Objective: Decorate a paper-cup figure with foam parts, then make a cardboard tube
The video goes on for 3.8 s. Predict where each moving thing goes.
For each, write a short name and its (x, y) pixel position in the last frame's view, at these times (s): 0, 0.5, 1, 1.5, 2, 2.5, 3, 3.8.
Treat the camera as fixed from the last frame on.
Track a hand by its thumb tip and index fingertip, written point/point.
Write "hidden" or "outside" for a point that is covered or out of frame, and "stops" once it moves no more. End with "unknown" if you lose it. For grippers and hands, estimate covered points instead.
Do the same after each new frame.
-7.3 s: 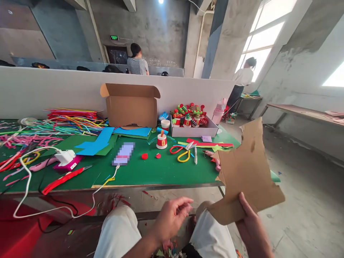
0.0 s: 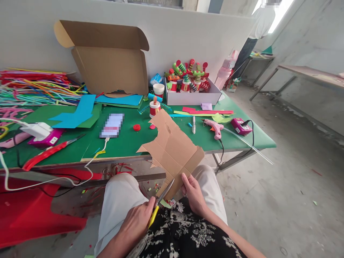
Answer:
brown cardboard sheet: (171, 150) (167, 153) (165, 154) (166, 153) (167, 153) (166, 155) (167, 155) (170, 155)
left hand: (150, 213)/(155, 207) (152, 211)/(156, 203) (153, 214)/(158, 203) (153, 216)/(158, 203) (153, 216)/(158, 206) (153, 217)/(157, 214) (154, 213)/(155, 213) (163, 209)/(161, 210)
right hand: (182, 172)/(181, 180) (180, 175)/(179, 183) (180, 179)/(178, 188) (182, 180)/(178, 188) (181, 180)/(178, 188) (181, 180)/(179, 188) (180, 178)/(179, 189) (181, 179)/(179, 191)

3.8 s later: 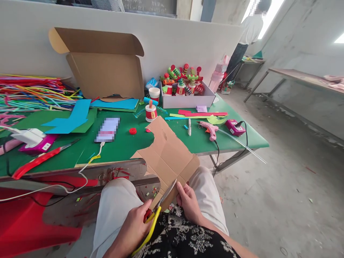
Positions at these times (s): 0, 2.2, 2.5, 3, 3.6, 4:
brown cardboard sheet: (167, 158) (165, 155) (168, 152) (162, 154) (165, 150) (167, 141)
yellow and red scissors: (158, 209) (147, 215) (148, 213) (147, 216) (149, 211) (150, 202)
left hand: (160, 212)/(158, 213) (145, 227)/(149, 227) (148, 226)/(154, 224) (145, 230)/(155, 219) (146, 226)/(153, 220) (141, 216)/(151, 201)
right hand: (177, 181)/(176, 193) (181, 172)/(180, 179) (183, 175)/(183, 186) (185, 177)/(185, 187) (183, 170)/(184, 180) (184, 164)/(184, 174)

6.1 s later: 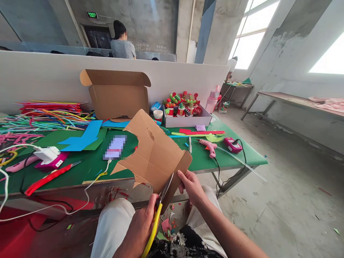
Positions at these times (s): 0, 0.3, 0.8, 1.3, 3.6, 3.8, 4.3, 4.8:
brown cardboard sheet: (154, 153) (152, 153) (145, 158) (136, 132) (205, 137) stops
yellow and red scissors: (160, 204) (159, 206) (153, 209) (151, 179) (163, 167) (165, 169) (170, 169) (171, 167)
left hand: (156, 212)/(160, 202) (153, 217)/(158, 200) (144, 222)/(152, 204) (141, 189)/(147, 175) (161, 174)/(163, 165) (162, 178)/(166, 172) (164, 176)/(168, 167) (166, 174)/(170, 166)
right hand: (176, 169)/(177, 177) (175, 171)/(177, 178) (167, 179)/(169, 184) (160, 155)/(161, 159) (182, 142)/(180, 144) (183, 142)/(183, 143) (184, 144)/(185, 145) (182, 145)/(181, 152)

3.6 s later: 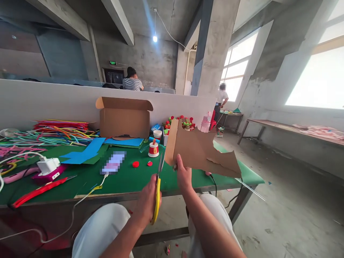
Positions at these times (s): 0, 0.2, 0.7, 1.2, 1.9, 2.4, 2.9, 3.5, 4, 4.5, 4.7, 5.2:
brown cardboard sheet: (198, 150) (200, 147) (199, 147) (198, 147) (195, 148) (196, 149) (195, 148) (190, 149) stops
yellow and red scissors: (159, 181) (160, 183) (165, 183) (167, 181) (167, 180) (167, 180) (167, 180) (164, 177) (164, 178) (162, 177) stops
left hand: (156, 189)/(158, 179) (157, 193)/(161, 187) (159, 191)/(163, 181) (162, 189)/(166, 180) (163, 185)/(166, 182) (162, 188)/(166, 183) (164, 187)/(167, 182) (162, 181)/(162, 178) (164, 181)/(163, 178) (161, 182)/(162, 178) (160, 180)/(161, 176) (163, 177)/(162, 176)
right hand: (177, 154)/(176, 157) (178, 154)/(178, 156) (179, 155)/(180, 157) (177, 156)/(177, 163) (174, 157)/(173, 164) (175, 157)/(175, 165) (175, 156)/(174, 164) (167, 159)/(170, 169) (168, 160)/(170, 166) (166, 161)/(170, 170) (166, 161)/(170, 170) (166, 163)/(168, 172)

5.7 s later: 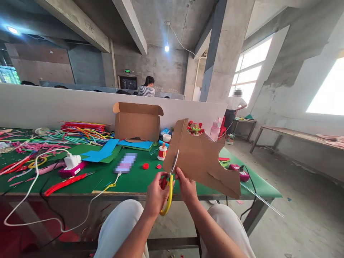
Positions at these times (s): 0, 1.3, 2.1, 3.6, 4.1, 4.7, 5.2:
brown cardboard sheet: (199, 158) (197, 157) (192, 160) (189, 164) (188, 163) (187, 164) (205, 155)
yellow and red scissors: (170, 178) (168, 179) (166, 178) (163, 177) (163, 176) (163, 177) (154, 187)
left hand: (176, 181)/(169, 177) (169, 185)/(168, 181) (167, 183)/(162, 184) (170, 178)/(166, 177) (169, 177)/(166, 179) (170, 181)/(162, 190) (158, 190)/(157, 186)
right hand: (177, 168)/(178, 175) (175, 169)/(177, 176) (171, 172)/(173, 181) (168, 176)/(169, 181) (168, 176)/(171, 182) (168, 178)/(170, 179) (181, 164)/(185, 164)

